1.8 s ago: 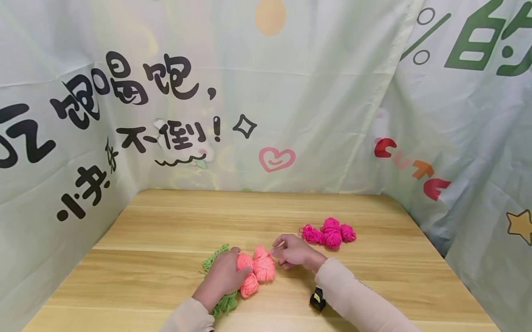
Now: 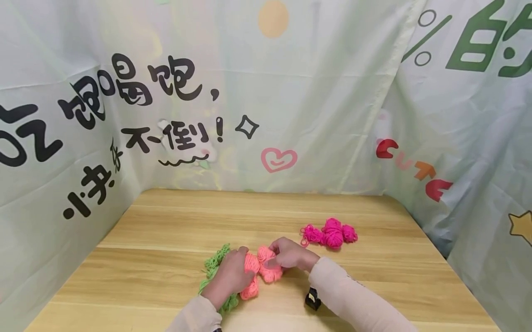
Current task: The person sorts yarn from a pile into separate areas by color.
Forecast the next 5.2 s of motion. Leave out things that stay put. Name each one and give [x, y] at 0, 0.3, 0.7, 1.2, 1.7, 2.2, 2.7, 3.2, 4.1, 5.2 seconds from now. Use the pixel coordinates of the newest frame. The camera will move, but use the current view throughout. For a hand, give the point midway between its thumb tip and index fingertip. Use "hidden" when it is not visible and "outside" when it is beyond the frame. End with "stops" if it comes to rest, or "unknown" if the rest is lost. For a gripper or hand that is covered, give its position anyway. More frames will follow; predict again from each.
coral yarn skein: [269, 265] [269, 264] [270, 261] [272, 253] [272, 247] [273, 241] [273, 238] [274, 235] stops
coral yarn skein: [251, 277] [250, 276] [251, 276] [252, 276] [251, 276] [251, 276] [252, 277] [253, 276] [255, 272] [251, 248]
left hand: [255, 264] [254, 264] [255, 264] [255, 264] [255, 265] [256, 265] [258, 264] [259, 265] [261, 261] [255, 240]
right hand: [270, 265] [271, 264] [272, 259] [274, 251] [274, 244] [275, 238] [275, 234] [278, 232] stops

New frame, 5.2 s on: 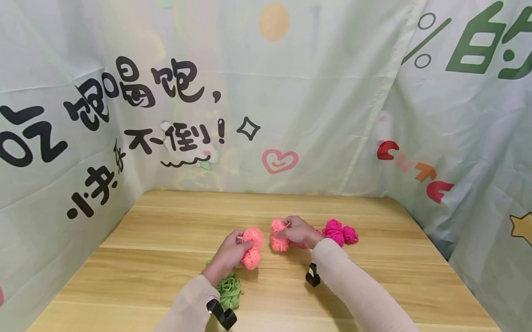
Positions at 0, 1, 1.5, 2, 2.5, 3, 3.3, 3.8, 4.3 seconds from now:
coral yarn skein: [252, 248] [248, 239] [251, 237] [256, 236] stops
left hand: [256, 241] [251, 230] [255, 227] [261, 230] [264, 233] stops

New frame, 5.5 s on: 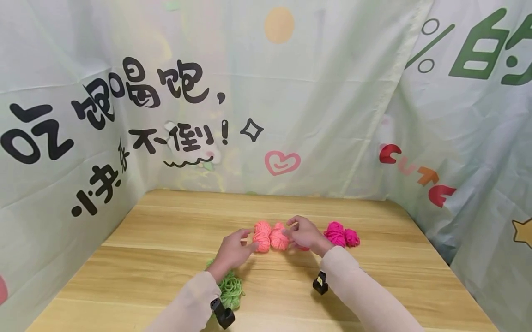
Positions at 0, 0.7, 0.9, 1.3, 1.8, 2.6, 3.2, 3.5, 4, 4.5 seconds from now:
small loose green yarn bundle: [225, 254] [225, 254] [225, 254] [225, 254] [228, 254] [224, 264] [228, 265] [227, 262] [224, 260] [222, 258]
large loose green yarn bundle: [229, 293] [229, 293] [229, 293] [229, 293] [221, 294] [225, 299] [227, 307] [228, 309] [228, 312] [226, 314]
left hand: [259, 238] [233, 242] [227, 247] [229, 252] [237, 254] [232, 266] [237, 267] [234, 261] [231, 254] [230, 251]
right hand: [288, 230] [269, 247] [262, 256] [251, 271] [238, 286] [235, 296] [238, 305] [241, 310] [235, 307] [238, 316]

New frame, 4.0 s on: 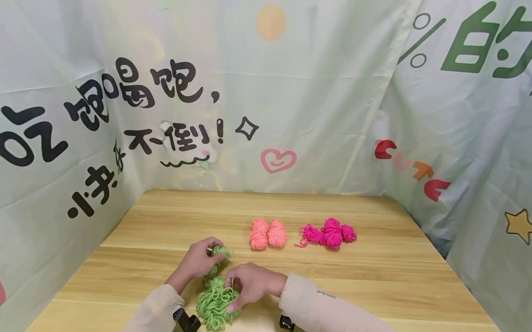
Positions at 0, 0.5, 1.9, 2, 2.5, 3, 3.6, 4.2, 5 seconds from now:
small loose green yarn bundle: [219, 258] [217, 256] [214, 252] [214, 252] [211, 250] [208, 249] [207, 248] [207, 249] [200, 248]
large loose green yarn bundle: [217, 307] [217, 309] [227, 317] [228, 316] [233, 310] [232, 302] [228, 290] [224, 278] [218, 261]
left hand: [228, 253] [227, 249] [223, 245] [223, 245] [220, 242] [218, 241] [215, 239] [215, 240] [210, 239]
right hand: [232, 304] [236, 314] [241, 318] [241, 317] [249, 313] [248, 303] [241, 291] [235, 278] [229, 262]

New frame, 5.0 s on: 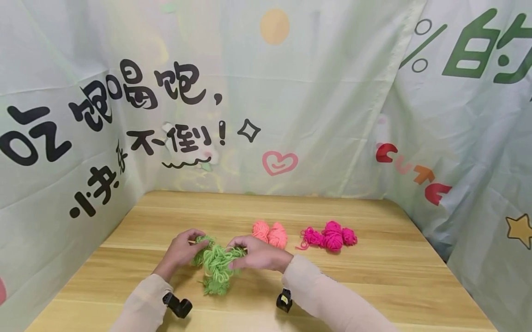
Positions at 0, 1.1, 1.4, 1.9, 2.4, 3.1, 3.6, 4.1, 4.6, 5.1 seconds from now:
small loose green yarn bundle: [201, 249] [197, 249] [195, 249] [194, 248] [192, 247] [190, 248] stops
large loose green yarn bundle: [219, 262] [213, 250] [213, 249] [215, 247] [214, 244] [215, 243] [214, 241] [214, 240] [212, 240] [205, 242]
left hand: [210, 240] [205, 239] [205, 239] [204, 237] [200, 237] [197, 237] [194, 237] stops
right hand: [230, 264] [224, 252] [223, 250] [224, 247] [224, 243] [223, 245] [223, 243] [223, 242] [220, 243] [210, 246]

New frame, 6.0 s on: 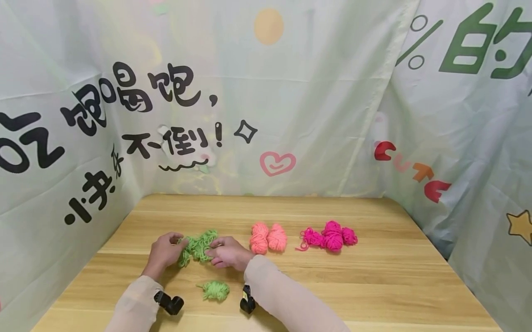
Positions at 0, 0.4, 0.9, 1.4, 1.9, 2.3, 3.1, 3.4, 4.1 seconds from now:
small green yarn ball: [215, 290] [215, 290] [215, 290] [213, 292] [213, 291] [215, 292] [218, 269] [220, 262] [222, 243]
left hand: [188, 239] [185, 238] [181, 234] [178, 229] [175, 234] [168, 232] [180, 228] [183, 227] [187, 224]
right hand: [209, 252] [209, 257] [210, 278] [217, 297] [218, 296] [220, 298] [220, 271] [219, 264] [225, 247]

